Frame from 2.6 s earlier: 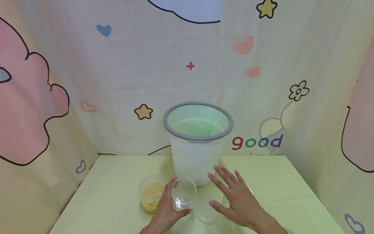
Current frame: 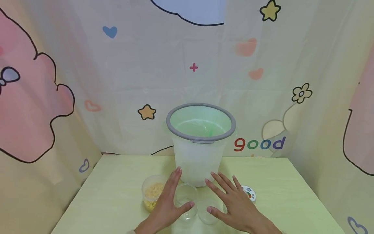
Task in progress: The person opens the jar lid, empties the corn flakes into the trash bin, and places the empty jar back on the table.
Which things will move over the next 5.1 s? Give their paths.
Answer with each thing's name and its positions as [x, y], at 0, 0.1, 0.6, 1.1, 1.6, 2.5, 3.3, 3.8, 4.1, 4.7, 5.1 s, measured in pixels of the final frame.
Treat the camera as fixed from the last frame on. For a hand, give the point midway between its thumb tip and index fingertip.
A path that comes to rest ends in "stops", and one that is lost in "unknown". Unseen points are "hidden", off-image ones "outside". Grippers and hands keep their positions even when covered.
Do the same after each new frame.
clear jar of corn flakes: [154, 194] [154, 194] [154, 194] [154, 194] [154, 194] [154, 194] [157, 192] [157, 191] [158, 192] [157, 188] [161, 182]
translucent round plastic lid: [154, 186] [154, 186] [154, 186] [154, 186] [154, 186] [154, 186] [156, 184] [157, 185] [157, 185] [157, 182] [162, 177]
left hand: [189, 182] [188, 182] [186, 184] [177, 184] [166, 182] [152, 181] [155, 187] [158, 187] [158, 187] [158, 182] [163, 178]
right hand: [206, 189] [207, 189] [206, 188] [205, 187] [202, 188] [194, 188] unknown

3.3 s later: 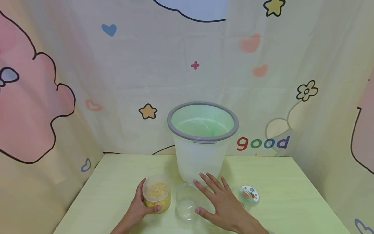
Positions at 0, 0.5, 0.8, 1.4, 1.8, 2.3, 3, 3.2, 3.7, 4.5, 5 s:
clear jar of corn flakes: [157, 194] [157, 194] [158, 195] [157, 191] [160, 187] [165, 185] [174, 185] [177, 184] [184, 184] [191, 185] [194, 186]
translucent round plastic lid: [156, 187] [157, 187] [158, 187] [157, 184] [161, 181] [167, 179] [179, 181] [182, 180] [190, 183] [198, 183] [201, 185]
left hand: [157, 187] [160, 187] [160, 188] [160, 182] [164, 178] [171, 176] [180, 174] [184, 174] [189, 174] [196, 174] [199, 175]

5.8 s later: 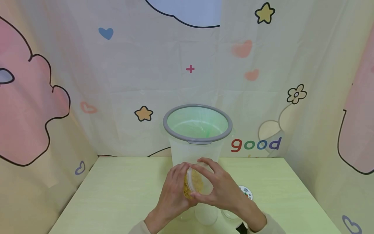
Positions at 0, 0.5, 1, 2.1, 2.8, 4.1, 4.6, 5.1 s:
right hand: [191, 176] [193, 179] [195, 182] [197, 188] [196, 166] [193, 173] [193, 176] [194, 181]

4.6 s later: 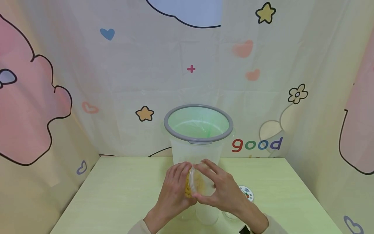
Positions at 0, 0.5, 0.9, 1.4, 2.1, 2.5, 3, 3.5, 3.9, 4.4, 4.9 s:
right hand: [194, 176] [194, 181] [195, 184] [196, 191] [196, 178] [197, 169] [193, 173] [192, 187] [194, 190] [191, 179] [196, 162]

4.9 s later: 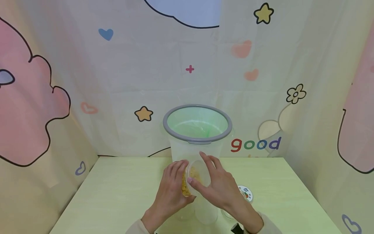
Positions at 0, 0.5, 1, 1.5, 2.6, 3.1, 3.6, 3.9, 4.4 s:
right hand: [195, 162] [193, 168] [193, 181] [198, 189] [193, 165] [190, 175] [194, 186] [194, 187] [196, 169]

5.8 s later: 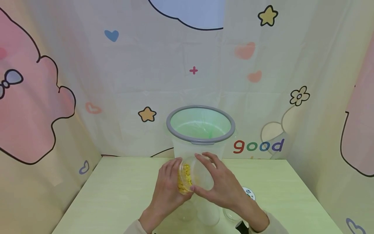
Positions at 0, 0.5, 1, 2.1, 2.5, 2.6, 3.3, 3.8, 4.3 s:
clear jar of corn flakes: [185, 177] [182, 174] [173, 171] [145, 170] [139, 170] [138, 170] [132, 171] stops
translucent round plastic lid: [203, 175] [207, 175] [207, 177] [180, 187] [169, 194] [166, 198] [154, 209] [151, 212] [152, 213]
left hand: [189, 171] [184, 170] [176, 168] [150, 166] [144, 166] [142, 167] [136, 167] stops
right hand: [194, 167] [198, 167] [197, 169] [172, 185] [162, 191] [159, 194] [149, 205] [146, 208] [147, 209]

